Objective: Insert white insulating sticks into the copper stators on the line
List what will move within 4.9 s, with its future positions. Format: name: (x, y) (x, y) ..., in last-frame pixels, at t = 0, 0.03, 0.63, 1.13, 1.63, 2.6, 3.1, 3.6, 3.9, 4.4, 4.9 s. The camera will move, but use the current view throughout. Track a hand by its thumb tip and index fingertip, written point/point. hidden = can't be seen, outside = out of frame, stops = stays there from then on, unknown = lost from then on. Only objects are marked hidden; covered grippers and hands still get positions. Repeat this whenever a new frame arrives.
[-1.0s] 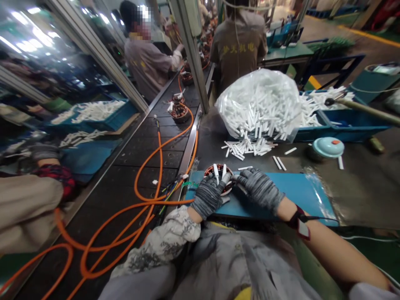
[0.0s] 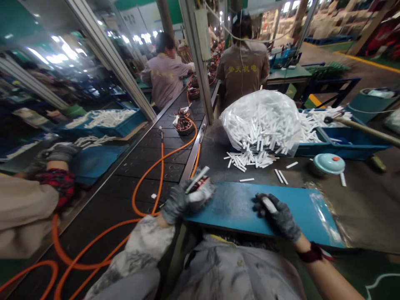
copper stator with orange cable: (199, 190) (196, 191) (131, 215) (88, 232) stops
copper stator with orange cable: (184, 125) (184, 125) (184, 125) (184, 125) (184, 125) hidden hidden (213, 188) (232, 196) (229, 199) (229, 200)
left hand: (205, 194)/(204, 181) (198, 190)/(196, 180) unknown
right hand: (261, 197)/(254, 199) (264, 199)/(257, 200) (263, 204)/(258, 203) (263, 206)/(258, 203) (264, 206)/(258, 205) (262, 209)/(257, 204) (259, 206)/(254, 202) (259, 204)/(255, 201) (246, 207)/(243, 202) (228, 215)/(224, 204) (241, 195)/(233, 184)

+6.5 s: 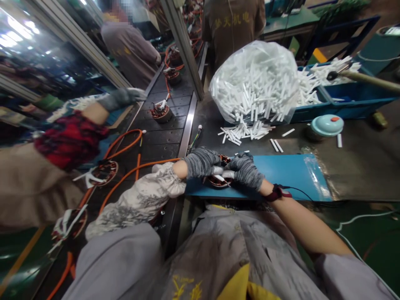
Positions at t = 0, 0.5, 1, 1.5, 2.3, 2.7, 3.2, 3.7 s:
left hand: (222, 171)/(217, 168) (230, 172)/(227, 167) (222, 173)/(228, 168) (222, 170)/(229, 163) (231, 179)/(234, 167) (215, 179)/(218, 157) (219, 181)/(221, 166) (228, 187)/(229, 170)
right hand: (219, 174)/(223, 172) (243, 175)/(243, 170) (233, 179)/(226, 170) (229, 173)/(220, 160) (241, 178)/(241, 176) (227, 183)/(224, 179) (224, 178)/(226, 187) (241, 175)/(240, 183)

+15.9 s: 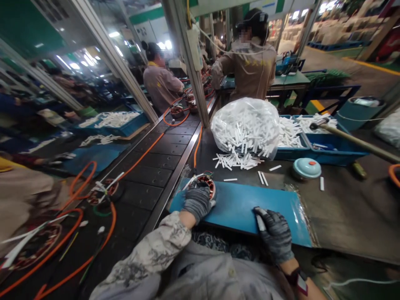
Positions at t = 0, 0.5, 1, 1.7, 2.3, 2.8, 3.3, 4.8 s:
copper stator with orange cable: (203, 188) (216, 196) (212, 193) (214, 192) (216, 193) (214, 195) (215, 195) (220, 196)
left hand: (215, 202)/(209, 192) (206, 175)/(213, 170) (194, 197)/(195, 189) unknown
right hand: (260, 216)/(256, 208) (207, 212)/(206, 198) (225, 199)/(224, 192) (219, 191)/(214, 189) (224, 192)/(223, 181) (233, 199)/(230, 191) (223, 199)/(213, 192) (226, 197)/(224, 200)

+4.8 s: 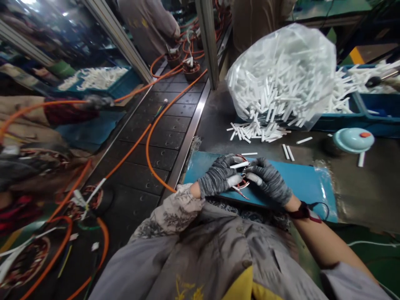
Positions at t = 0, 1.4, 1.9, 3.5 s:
copper stator with orange cable: (238, 172) (228, 162) stops
left hand: (242, 177)/(247, 166) (223, 177)/(227, 167) (225, 179)/(233, 171) (231, 180)/(234, 170)
right hand: (247, 174)/(243, 176) (253, 167)/(244, 165) (243, 176)/(240, 182) (241, 174)/(236, 172)

